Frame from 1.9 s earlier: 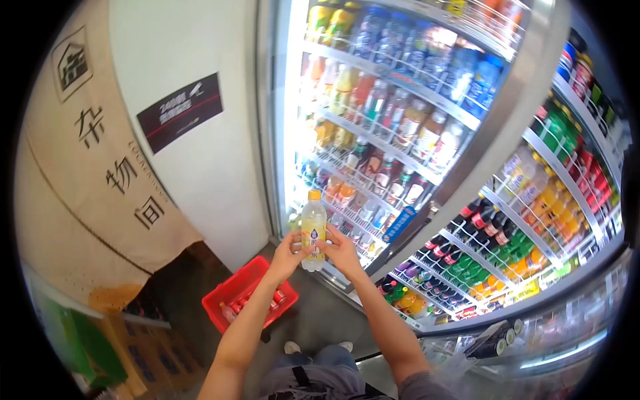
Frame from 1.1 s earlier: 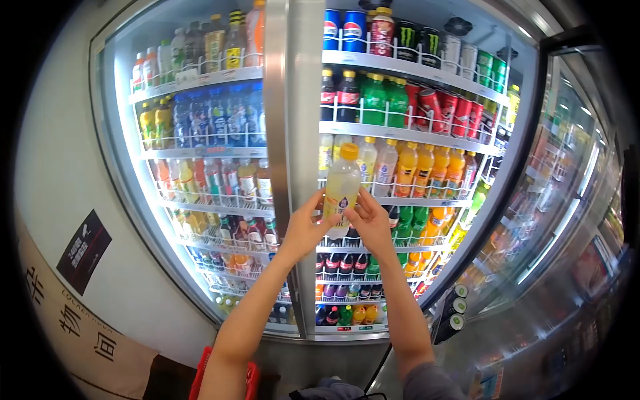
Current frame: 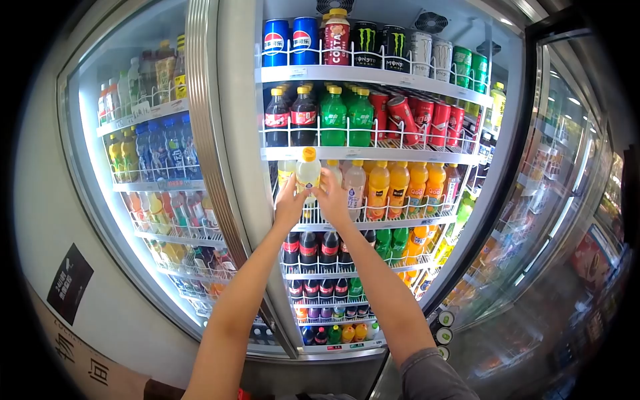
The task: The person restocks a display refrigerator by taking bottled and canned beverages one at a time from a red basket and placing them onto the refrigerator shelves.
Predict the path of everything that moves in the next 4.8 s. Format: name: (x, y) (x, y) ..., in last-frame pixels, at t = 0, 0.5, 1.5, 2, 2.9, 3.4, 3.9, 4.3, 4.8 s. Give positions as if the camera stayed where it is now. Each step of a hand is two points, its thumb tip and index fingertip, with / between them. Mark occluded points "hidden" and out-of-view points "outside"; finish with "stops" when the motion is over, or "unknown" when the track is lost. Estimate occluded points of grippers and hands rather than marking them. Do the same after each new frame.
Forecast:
yellow-label soda water bottle: (308, 178) (309, 187) (298, 199) stops
left hand: (307, 192)/(297, 174) (307, 202)/(295, 186) (283, 243)/(273, 222) (164, 306)/(159, 290) outside outside outside outside outside
right hand: (313, 189)/(321, 169) (310, 198)/(318, 184) (308, 219)/(308, 207) (208, 284)/(195, 273) (161, 399)/outside outside outside outside outside

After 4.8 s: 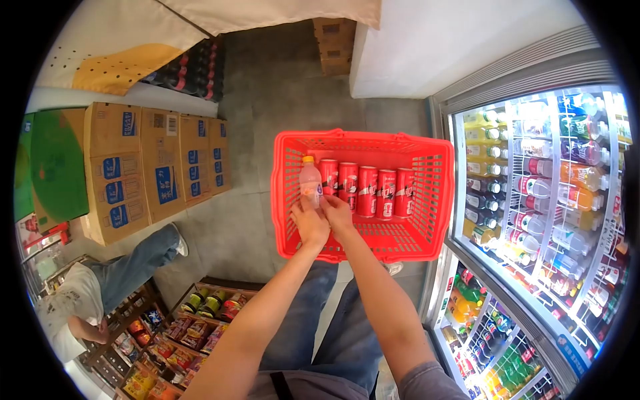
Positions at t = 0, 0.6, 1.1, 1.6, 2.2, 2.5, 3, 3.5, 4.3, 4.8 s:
pink-label soda water bottle: (310, 184) (344, 210) (551, 361) hidden hidden hidden hidden hidden hidden hidden
left hand: (318, 210)/(303, 194) (335, 237)/(326, 208) (495, 386)/(529, 321) unknown
right hand: (321, 198)/(322, 196) (345, 231)/(356, 206) (523, 385)/(558, 322) unknown

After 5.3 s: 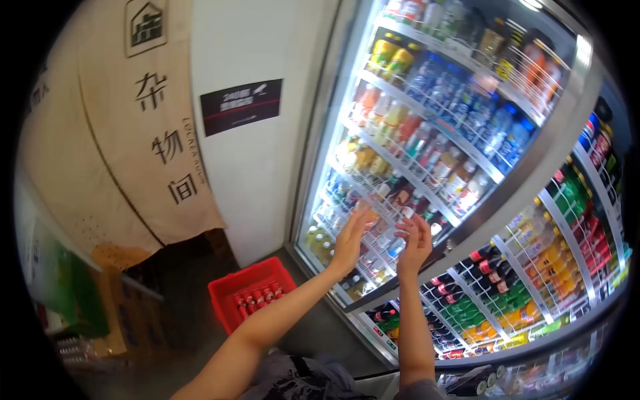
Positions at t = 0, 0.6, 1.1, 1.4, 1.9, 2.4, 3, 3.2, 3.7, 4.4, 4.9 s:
red cola can: (242, 307) (242, 307) (242, 307) (242, 307) (240, 305) (240, 301) (265, 279) (290, 273) (397, 283) (516, 305) (601, 264)
left hand: (361, 221)/(366, 212) (197, 269)/(206, 266) (226, 308)/(228, 305) (238, 311)/(234, 308) (246, 309)/(237, 307) (246, 307)/(239, 305) (267, 293)/(258, 283) (285, 286)/(281, 274) (385, 285)/(386, 281) (507, 310)/(510, 292) (590, 266)/(596, 247)
right hand: (415, 227)/(415, 216) (267, 259)/(263, 255) (249, 287)/(247, 285) (248, 298)/(247, 296) (250, 310)/(248, 307) (248, 302)/(250, 300) (267, 284)/(271, 276) (293, 278)/(297, 269) (402, 291)/(405, 278) (511, 315)/(518, 305) (594, 274)/(601, 267)

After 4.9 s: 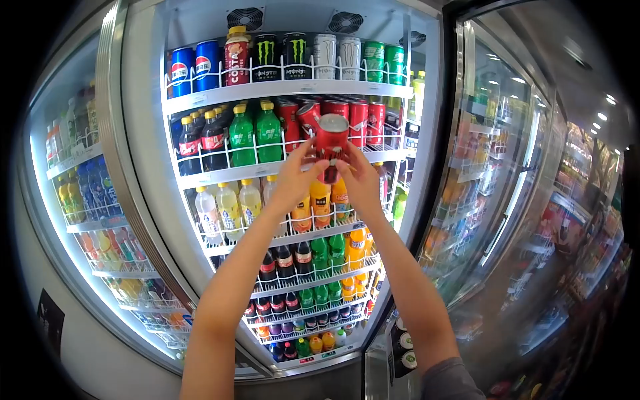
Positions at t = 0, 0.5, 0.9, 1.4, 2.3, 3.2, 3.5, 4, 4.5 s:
red cola can: (331, 146) (302, 108) (302, 118) (298, 129) stops
left hand: (323, 165)/(312, 140) (296, 123)/(289, 103) (294, 134)/(285, 117) (291, 133)/(283, 108) (280, 138)/(276, 108) (126, 372)/(115, 358) unknown
right hand: (337, 164)/(347, 143) (306, 123)/(316, 104) (302, 133)/(314, 115) (305, 134)/(310, 119) (319, 139)/(317, 123) (139, 353)/(135, 335) (130, 397)/(123, 385) outside outside

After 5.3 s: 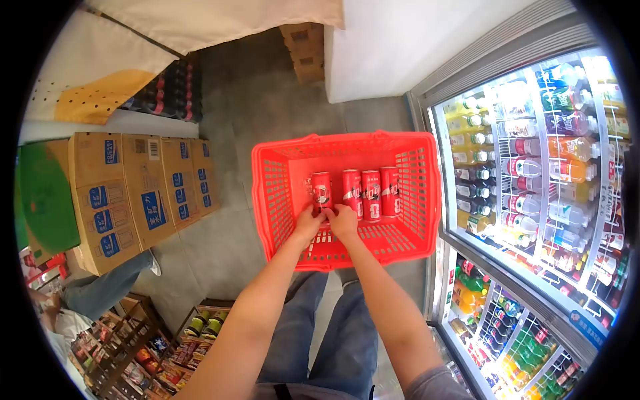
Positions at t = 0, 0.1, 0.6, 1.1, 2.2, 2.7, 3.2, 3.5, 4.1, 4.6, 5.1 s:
red cola can: (322, 194) (322, 194) (379, 225) (575, 357) hidden hidden hidden hidden hidden hidden hidden
left hand: (326, 211)/(318, 204) (326, 213)/(320, 207) (376, 281)/(357, 238) unknown
right hand: (326, 208)/(335, 206) (326, 210)/(334, 209) (383, 274)/(398, 235) unknown

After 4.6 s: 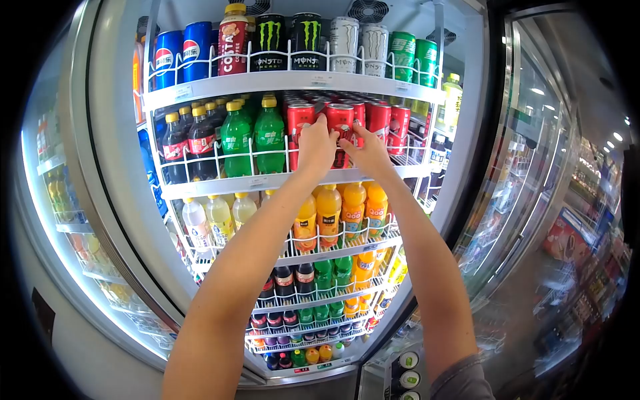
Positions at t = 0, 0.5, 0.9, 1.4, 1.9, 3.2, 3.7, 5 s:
red cola can: hidden hidden hidden hidden hidden outside outside (133, 394)
left hand: (336, 132)/(324, 120) (300, 154)/(289, 132) (159, 227)/(153, 193) (68, 344)/(62, 330) unknown
right hand: (342, 142)/(354, 125) (330, 148)/(344, 129) (193, 211)/(206, 185) (84, 344)/(80, 328) outside outside outside (158, 398)/(152, 377)

